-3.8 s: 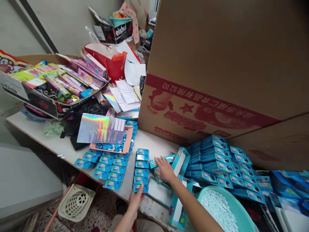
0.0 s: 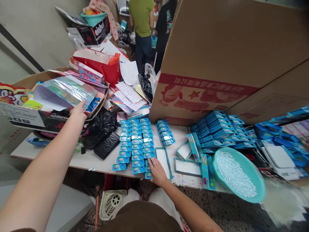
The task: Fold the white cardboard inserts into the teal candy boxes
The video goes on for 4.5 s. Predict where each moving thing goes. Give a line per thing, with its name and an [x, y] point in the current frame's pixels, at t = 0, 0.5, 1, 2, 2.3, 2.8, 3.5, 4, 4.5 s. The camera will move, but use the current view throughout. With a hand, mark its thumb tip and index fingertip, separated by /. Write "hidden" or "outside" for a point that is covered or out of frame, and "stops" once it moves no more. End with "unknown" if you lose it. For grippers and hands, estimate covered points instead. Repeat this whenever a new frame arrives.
bunch of teal candy boxes: [150, 168] [150, 168] [153, 170] [164, 158] [163, 157] [166, 155] [168, 150] stops
bunch of teal candy boxes: [149, 148] [149, 148] [149, 148] [149, 148] [149, 148] [149, 148] [151, 149] [165, 154] [173, 165]
right hand: [150, 180]/[148, 160] [151, 179]/[147, 159] [158, 179]/[156, 158] [170, 163]/[161, 150] [169, 162]/[160, 149] [169, 165]/[167, 149] [184, 181]/[181, 170] [177, 172]/[176, 172] [178, 173]/[175, 172]

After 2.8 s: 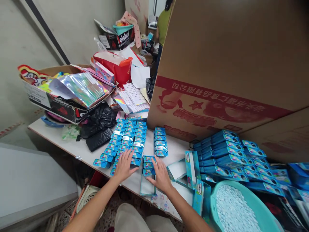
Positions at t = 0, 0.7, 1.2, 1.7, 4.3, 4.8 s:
teal display tray: [148, 178] [151, 174] [152, 173] [151, 170] [164, 136] [165, 134]
teal display tray: [192, 169] [192, 169] [192, 169] [192, 169] [192, 169] [192, 162]
bunch of teal candy boxes: [149, 166] [153, 161] [153, 161] [153, 161] [162, 127] [164, 126]
bunch of teal candy boxes: [137, 155] [138, 154] [144, 164] [154, 179] [164, 143] [166, 141]
left hand: [135, 167]/[134, 154] [135, 164]/[145, 148] [143, 174]/[147, 149] [152, 188]/[159, 166] unknown
right hand: [149, 178]/[151, 159] [161, 203]/[162, 188] [158, 189]/[158, 189] [160, 191]/[157, 189] [170, 130]/[165, 135] [188, 166]/[189, 167]

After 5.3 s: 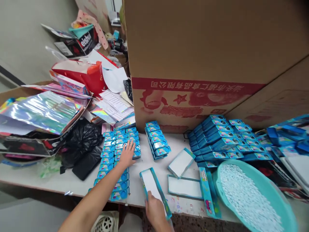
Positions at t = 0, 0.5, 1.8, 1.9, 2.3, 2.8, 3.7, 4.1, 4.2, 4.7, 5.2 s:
teal display tray: [154, 191] [146, 185] [148, 186] [148, 185] [147, 186] [147, 185] [148, 183] [149, 183] stops
bunch of teal candy boxes: [134, 148] [135, 150] [151, 175] stops
bunch of teal candy boxes: [132, 133] [132, 133] [132, 133] [132, 133] [132, 133] [134, 133] [150, 203] [155, 200] [156, 200] [155, 200] [156, 197]
left hand: [135, 160]/[136, 143] [134, 158]/[137, 146] [147, 182]/[150, 159] [147, 181]/[151, 160] [144, 159]/[140, 141] [136, 139]/[134, 125] [144, 212]/[149, 180] [150, 208]/[155, 183] [151, 207]/[155, 183] [149, 206]/[152, 182] [148, 204]/[154, 180]
right hand: [148, 199]/[146, 194] [147, 195]/[148, 191] [160, 197]/[158, 193] [161, 197]/[158, 193] [157, 199]/[159, 196] [158, 202]/[161, 198] [160, 201]/[158, 194] [160, 201]/[158, 194] [160, 202]/[158, 194] stops

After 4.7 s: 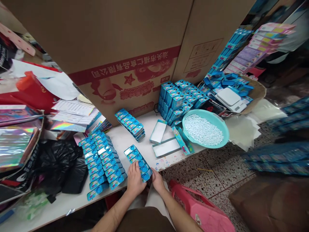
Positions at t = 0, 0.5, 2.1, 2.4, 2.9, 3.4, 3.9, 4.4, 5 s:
teal display tray: [139, 164] [138, 162] [134, 160] [125, 147] [123, 138] stops
teal display tray: [158, 131] [158, 131] [158, 131] [158, 131] [158, 131] [154, 147] [143, 171] [142, 167] [142, 167]
bunch of teal candy boxes: [133, 155] [133, 155] [127, 152] [120, 140] [118, 132] stops
bunch of teal candy boxes: [144, 171] [144, 169] [138, 167] [129, 153] [127, 142] stops
right hand: [152, 172]/[149, 168] [152, 173]/[150, 168] [142, 164]/[142, 167] [133, 155]/[133, 155] [154, 146]/[154, 142] [159, 164]/[157, 165] [153, 183]/[152, 186] [157, 184]/[153, 177] [161, 182]/[157, 174]

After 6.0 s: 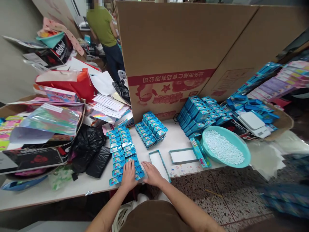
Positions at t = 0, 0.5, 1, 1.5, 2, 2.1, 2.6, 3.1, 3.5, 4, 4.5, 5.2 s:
bunch of teal candy boxes: [136, 169] [137, 168] [150, 165] [164, 159] stops
bunch of teal candy boxes: [129, 151] [129, 151] [129, 151] [129, 151] [129, 151] [129, 151] [130, 149] [132, 150] [138, 153] [174, 185] [172, 180] [168, 178]
single teal candy box: hidden hidden hidden hidden hidden hidden hidden hidden hidden [174, 194] [173, 189] [171, 188]
left hand: [136, 178]/[134, 161] [137, 178]/[136, 161] [149, 178]/[147, 158] [165, 169]/[162, 151] [165, 170]/[164, 152] [165, 172]/[162, 152] [132, 156]/[128, 144] [134, 157]/[130, 141] [139, 160]/[135, 144] [170, 195]/[170, 171] [171, 190]/[172, 168] [169, 191]/[161, 178]
right hand: [144, 182]/[141, 163] [146, 182]/[145, 164] [166, 171]/[167, 162] [172, 173]/[168, 169] [172, 175]/[169, 169] [172, 176]/[170, 171] [176, 185]/[174, 179] [175, 185]/[173, 179] [173, 183]/[172, 176] [173, 183]/[171, 176] [176, 180]/[172, 175] [177, 181]/[171, 173]

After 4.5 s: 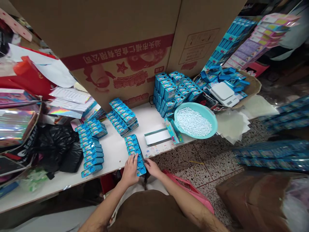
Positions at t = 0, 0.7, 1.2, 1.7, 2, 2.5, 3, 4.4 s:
single teal candy box: [141, 172] [138, 172] [136, 176] [134, 176] [130, 178] [113, 156] stops
left hand: [137, 174]/[137, 154] [136, 175]/[128, 166] [132, 180]/[130, 166] [130, 180]/[130, 166] [125, 183]/[125, 175] [112, 160]/[109, 155] [131, 170]/[128, 165] [131, 157]/[129, 160]
right hand: [145, 164]/[143, 160] [145, 165]/[140, 159] [138, 163]/[139, 157] [138, 173]/[141, 155] [137, 172]/[140, 158] [138, 171]/[137, 158] [141, 168]/[136, 159] [147, 170]/[141, 167]

